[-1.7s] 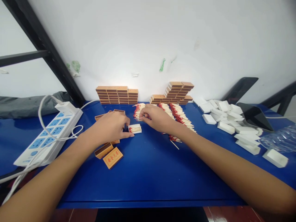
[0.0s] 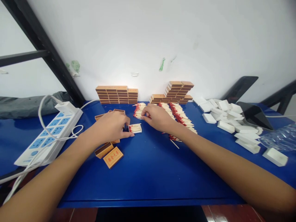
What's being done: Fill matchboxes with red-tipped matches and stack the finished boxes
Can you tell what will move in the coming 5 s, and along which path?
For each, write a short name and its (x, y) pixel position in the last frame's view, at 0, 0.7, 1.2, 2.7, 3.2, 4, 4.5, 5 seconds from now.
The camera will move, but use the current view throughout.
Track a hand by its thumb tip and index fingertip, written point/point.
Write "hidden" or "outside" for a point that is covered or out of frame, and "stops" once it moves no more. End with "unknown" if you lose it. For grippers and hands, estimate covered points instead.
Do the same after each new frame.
right hand: (143, 116)/(143, 118) (143, 119)/(144, 121) (144, 120)/(145, 123) (139, 124)/(141, 125) (142, 121)/(141, 123) (141, 122)/(141, 124) (143, 117)/(142, 118) (143, 117)/(143, 120)

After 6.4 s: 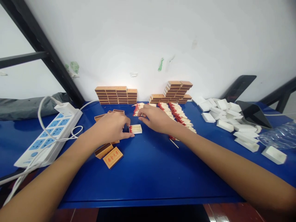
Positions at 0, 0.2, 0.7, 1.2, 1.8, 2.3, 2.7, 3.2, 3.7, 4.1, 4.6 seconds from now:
right hand: (141, 117)/(139, 119) (142, 118)/(139, 118) (141, 118)/(138, 118) (141, 118)/(140, 120) (140, 125)/(140, 128) (143, 127)/(142, 130) (140, 122)/(139, 124) (138, 119)/(137, 117) (138, 123)/(138, 126) (143, 119)/(141, 117) (141, 119)/(139, 118)

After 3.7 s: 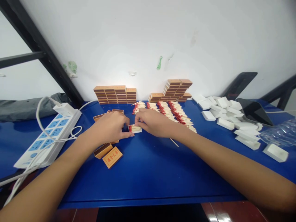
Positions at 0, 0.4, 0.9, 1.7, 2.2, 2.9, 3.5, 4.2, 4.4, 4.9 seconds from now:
left hand: (132, 133)/(124, 130) (132, 133)/(124, 130) (132, 134)/(124, 130) (132, 134)/(123, 130) (132, 133)/(124, 131) (132, 134)/(125, 131) (133, 135)/(126, 130) (129, 120)/(125, 118) (122, 114)/(122, 110) (122, 114)/(121, 115)
right hand: (137, 123)/(137, 125) (142, 119)/(140, 117) (140, 118)/(139, 118) (138, 127)/(140, 128) (140, 127)/(140, 128) (138, 127)/(138, 127) (138, 128)/(136, 129) (137, 135)/(136, 125) (140, 139)/(138, 127) (140, 129)/(139, 121)

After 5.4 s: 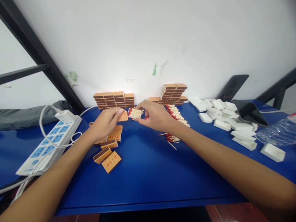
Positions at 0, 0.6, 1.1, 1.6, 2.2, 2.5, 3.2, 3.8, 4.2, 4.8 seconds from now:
white matchbox tray full of matches: (135, 113) (131, 119) hidden hidden hidden hidden hidden hidden hidden hidden
orange matchbox sleeve: (122, 116) (121, 117) (127, 124) (109, 105) (107, 115) (106, 114) hidden hidden hidden hidden
left hand: (124, 110)/(122, 119) (120, 104)/(124, 112) (126, 106)/(132, 115) (114, 99)/(114, 102) (108, 109)/(106, 113) (109, 108)/(108, 113) (120, 113)/(117, 118) (121, 119)/(118, 119) (132, 128)/(125, 130) (130, 124)/(125, 125)
right hand: (136, 118)/(137, 111) (134, 125)/(133, 118) (123, 135)/(127, 117) (129, 116)/(135, 111) (148, 102)/(145, 105) (143, 108)/(137, 110) (144, 108)/(140, 108) (180, 101)/(178, 103) (213, 97)/(213, 100) (196, 117)/(207, 117)

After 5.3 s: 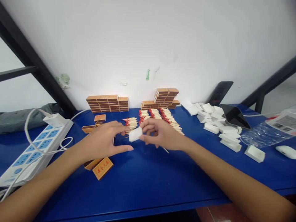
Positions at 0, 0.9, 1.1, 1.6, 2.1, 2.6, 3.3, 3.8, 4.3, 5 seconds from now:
white matchbox tray: (136, 134) (124, 146) stops
left hand: (133, 148)/(132, 131) (124, 153)/(119, 145) (126, 153)/(122, 145) (125, 152)/(122, 144) (123, 151)/(122, 142) (123, 151)/(122, 142) (123, 149)/(121, 141) (123, 149)/(121, 143) stops
right hand: (139, 139)/(141, 131) (136, 134)/(137, 136) (135, 137)/(137, 139) (133, 138)/(133, 141) (133, 136)/(133, 135) (134, 134)/(134, 135) (134, 133)/(134, 135) (130, 143)/(131, 144) (134, 133)/(133, 134) (134, 135)/(134, 136)

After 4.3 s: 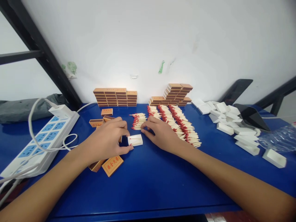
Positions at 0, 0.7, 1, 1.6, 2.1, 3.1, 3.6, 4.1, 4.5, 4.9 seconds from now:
right hand: (143, 129)/(142, 130) (143, 130)/(143, 132) (144, 130)/(144, 132) (141, 136)/(143, 136) (142, 129)/(141, 131) (138, 133)/(139, 134) (142, 130)/(140, 131) (143, 128)/(144, 130) (139, 136)/(140, 138) (139, 136)/(138, 138)

